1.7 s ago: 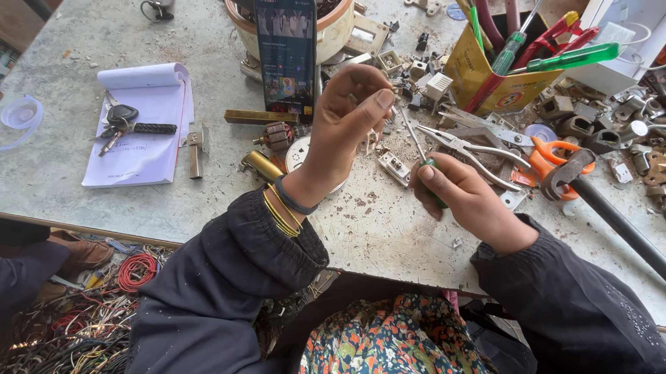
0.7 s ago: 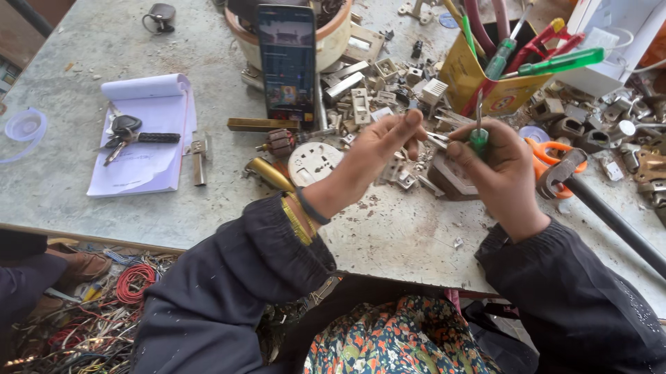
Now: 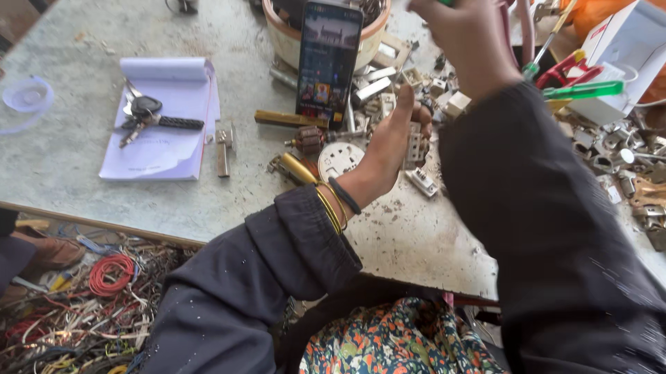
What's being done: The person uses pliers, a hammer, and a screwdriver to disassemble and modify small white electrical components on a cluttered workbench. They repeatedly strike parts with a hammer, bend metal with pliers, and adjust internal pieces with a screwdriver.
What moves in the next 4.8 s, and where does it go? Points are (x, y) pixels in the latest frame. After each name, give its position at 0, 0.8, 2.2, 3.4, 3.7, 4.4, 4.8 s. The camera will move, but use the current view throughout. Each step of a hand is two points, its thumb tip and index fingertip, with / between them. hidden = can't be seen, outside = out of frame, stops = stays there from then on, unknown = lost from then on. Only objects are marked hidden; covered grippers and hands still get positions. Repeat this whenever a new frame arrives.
green-handled screwdriver: (445, 3) (455, 159) (460, 157) (467, 164) (466, 163) (498, 155) (497, 158)
small white electrical switch: (414, 145) (442, 148) (413, 122) (424, 126) (418, 128) (416, 118) (428, 125)
left hand: (404, 87)/(427, 123) (441, 117)/(459, 124) (416, 84)/(419, 86) (423, 86)/(430, 108) (417, 81)/(424, 113) (413, 78)/(434, 113) (424, 87)/(459, 112)
right hand: (414, 1)/(416, 6) (444, 170)/(460, 131) (455, 173)/(459, 146) (460, 177)/(465, 153) (463, 178)/(463, 152) (496, 168)/(495, 147) (492, 170)/(498, 149)

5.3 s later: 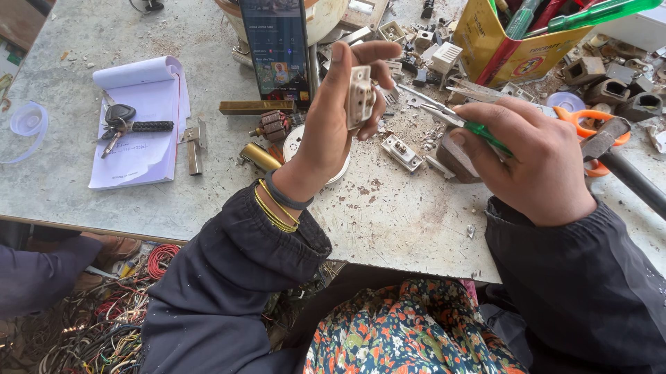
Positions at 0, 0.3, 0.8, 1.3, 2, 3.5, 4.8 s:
green-handled screwdriver: (462, 123) (472, 105) (448, 123) (465, 109) (477, 133) (595, 101) (595, 101)
small white electrical switch: (360, 97) (369, 83) (414, 111) (439, 109) (439, 108) (436, 141) (440, 137)
black-handled claw hammer: (626, 173) (626, 173) (626, 173) (626, 173) (626, 173) (637, 197) (626, 180)
left hand: (339, 54)/(397, 56) (361, 70)/(379, 32) (407, 101)/(422, 88) (431, 129)/(444, 83) (424, 123)/(439, 83) (432, 150)/(442, 136) (430, 145)/(438, 115)
right hand: (456, 134)/(461, 110) (470, 116)/(476, 101) (435, 156)/(439, 126) (448, 130)/(453, 121) (444, 133)/(461, 130) (580, 147)/(596, 129) (625, 210)/(639, 183)

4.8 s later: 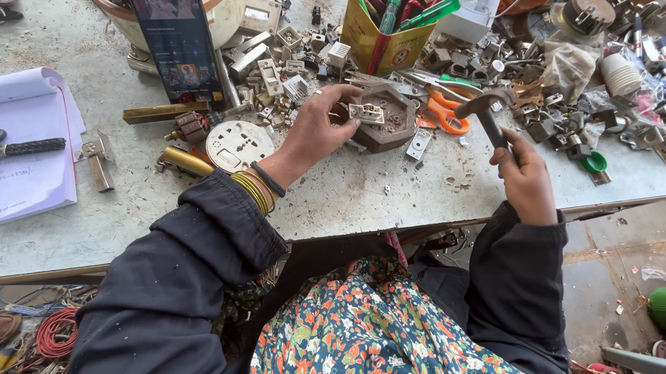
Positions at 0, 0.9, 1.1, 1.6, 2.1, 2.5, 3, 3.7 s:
small white electrical switch: (366, 113) (376, 112) (380, 110) (381, 111) (382, 104) (376, 101) (378, 106) (387, 103)
black-handled claw hammer: (493, 127) (513, 78) (448, 107) (502, 88) (547, 68) (464, 96) (442, 116) (474, 114)
left hand: (360, 121)/(361, 96) (369, 120)/(368, 81) (372, 121)/(371, 81) (374, 115)/(374, 76) (372, 117)/(373, 74) (363, 113)/(372, 74) (365, 110)/(373, 95) (369, 105)/(370, 100)
right hand: (498, 151)/(501, 132) (501, 130)/(507, 81) (433, 144)/(435, 95) (481, 123)/(484, 83) (497, 121)/(516, 81) (451, 131)/(458, 95) (438, 147)/(446, 107) (455, 151)/(457, 111)

